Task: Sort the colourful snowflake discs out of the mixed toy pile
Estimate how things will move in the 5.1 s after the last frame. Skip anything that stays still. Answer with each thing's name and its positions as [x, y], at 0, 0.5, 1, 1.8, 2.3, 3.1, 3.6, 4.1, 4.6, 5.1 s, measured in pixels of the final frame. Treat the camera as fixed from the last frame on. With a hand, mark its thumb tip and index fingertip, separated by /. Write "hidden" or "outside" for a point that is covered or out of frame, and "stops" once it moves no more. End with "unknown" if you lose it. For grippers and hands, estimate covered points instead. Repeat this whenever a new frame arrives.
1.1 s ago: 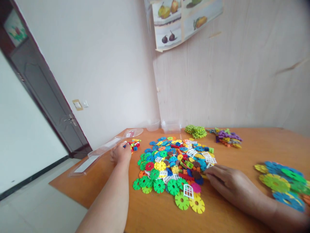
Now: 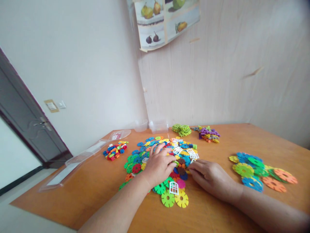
small building block: hidden [169, 158] [137, 143] [104, 155] [106, 154] hidden hidden hidden hidden hidden
left hand: [175, 164]/[178, 162] [171, 159]/[172, 163] [140, 142]/[141, 143] [116, 151]/[116, 148] [118, 149]/[119, 148] unknown

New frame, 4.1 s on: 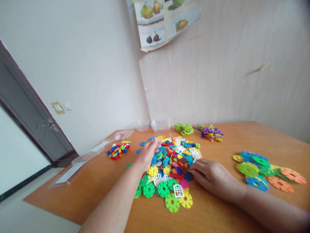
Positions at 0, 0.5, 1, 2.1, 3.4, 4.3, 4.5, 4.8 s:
mixed toy pile: [167, 168] [165, 168] [167, 167] [177, 169] [171, 166] [168, 166] stops
left hand: [157, 138]/[162, 143] [145, 140]/[145, 147] [158, 141]/[160, 145] [156, 129]/[164, 136] [171, 155]/[172, 152] [174, 157]/[177, 148] [173, 158]/[180, 151] [174, 159]/[177, 155]
right hand: [194, 172]/[193, 176] [193, 171]/[192, 176] [193, 171]/[193, 177] [187, 207]/[175, 182] [210, 156]/[204, 153] [201, 166]/[194, 168] [199, 165]/[196, 168] [199, 164]/[196, 168]

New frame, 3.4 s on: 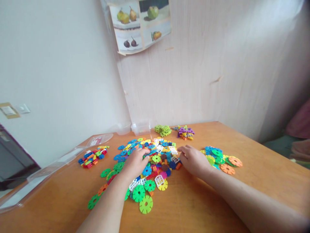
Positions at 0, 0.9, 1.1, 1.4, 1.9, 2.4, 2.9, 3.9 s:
blue snowflake disc: hidden hidden hidden [152, 157] [158, 156] [165, 156] [181, 153] [207, 150]
left hand: [149, 157]/[151, 154] [152, 158]/[155, 149] [151, 160]/[158, 152] [152, 160]/[155, 156] [155, 153]/[156, 148] [167, 159]/[165, 151] [155, 150]/[154, 145] [148, 160]/[149, 153]
right hand: [183, 154]/[179, 152] [174, 164]/[169, 166] [173, 163]/[170, 167] [172, 162]/[171, 167] [172, 162]/[167, 152] [170, 168]/[167, 164] [181, 156]/[178, 150] [203, 152]/[207, 151]

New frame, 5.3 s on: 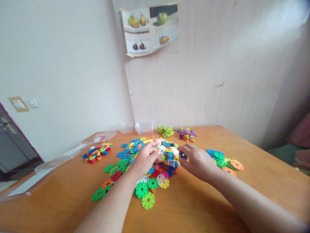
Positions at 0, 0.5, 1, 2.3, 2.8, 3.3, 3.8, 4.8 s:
dark blue snowflake disc: [183, 155] [201, 155] [199, 157] hidden [199, 157] stops
lime green snowflake disc: [162, 158] [162, 158] [161, 158] [164, 155] [174, 164] [203, 149] [205, 156] [205, 156]
left hand: [161, 152]/[160, 145] [150, 148]/[151, 146] [162, 162]/[165, 156] [161, 153]/[162, 149] [174, 159]/[170, 150] [144, 144]/[142, 143] [142, 150]/[142, 149] [140, 157]/[139, 156]
right hand: [182, 158]/[178, 151] [203, 151]/[202, 150] [194, 160]/[192, 154] [180, 157]/[175, 146] [173, 168]/[168, 161] [201, 151]/[202, 151] [205, 151]/[204, 151] [191, 155]/[189, 152]

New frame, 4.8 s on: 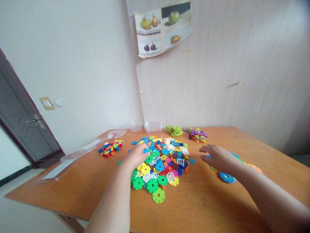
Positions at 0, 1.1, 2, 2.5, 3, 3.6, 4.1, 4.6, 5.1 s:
blue snowflake disc: [146, 151] [184, 163] [221, 153] [222, 153] hidden hidden hidden hidden hidden
green snowflake disc: hidden hidden [155, 153] [154, 151] [173, 154] [186, 155] [213, 150] [217, 155] [220, 156]
left hand: [150, 154]/[148, 153] [182, 164]/[177, 148] [158, 156]/[156, 150] [158, 153]/[156, 147] [173, 152]/[174, 147] [176, 154]/[178, 149] [153, 147]/[151, 145] [148, 161]/[148, 156] [147, 159]/[146, 156]
right hand: [201, 155]/[199, 153] [186, 167]/[181, 162] [223, 157]/[219, 155] [221, 156]/[218, 151] [183, 163]/[179, 147] [184, 160]/[183, 152] [211, 154]/[211, 151] [216, 158]/[217, 157] [220, 158]/[221, 158]

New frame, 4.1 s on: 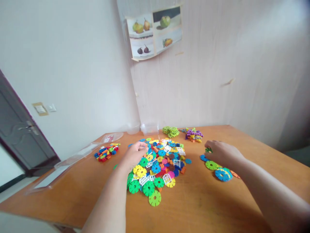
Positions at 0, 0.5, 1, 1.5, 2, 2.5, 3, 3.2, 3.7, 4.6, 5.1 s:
green snowflake disc: [208, 150] [213, 154] [216, 155] hidden hidden hidden hidden hidden hidden hidden hidden
green snowflake disc: [144, 162] [144, 162] [144, 160] [155, 155] [174, 167] [194, 156] [212, 155] [213, 154] hidden hidden hidden
yellow snowflake disc: [150, 157] [150, 157] [150, 157] [150, 157] [150, 157] [150, 157] [150, 157] [150, 157] [150, 156] [161, 153] [173, 163]
left hand: [149, 149]/[147, 147] [145, 163]/[145, 158] [144, 162]/[143, 159] [153, 154]/[152, 151] [174, 163]/[171, 158] [167, 154]/[165, 152] [150, 144]/[149, 146] [149, 145]/[148, 147] [152, 160]/[151, 154] [161, 149]/[162, 149] [174, 162]/[176, 154]
right hand: [207, 153]/[207, 151] [212, 157]/[213, 156] [216, 157]/[217, 156] [202, 146]/[202, 146] [176, 173]/[170, 162] [195, 160]/[192, 155] [214, 158]/[212, 157] [215, 156]/[213, 154] [217, 154]/[216, 152] [190, 153]/[187, 146] [174, 171]/[169, 154]

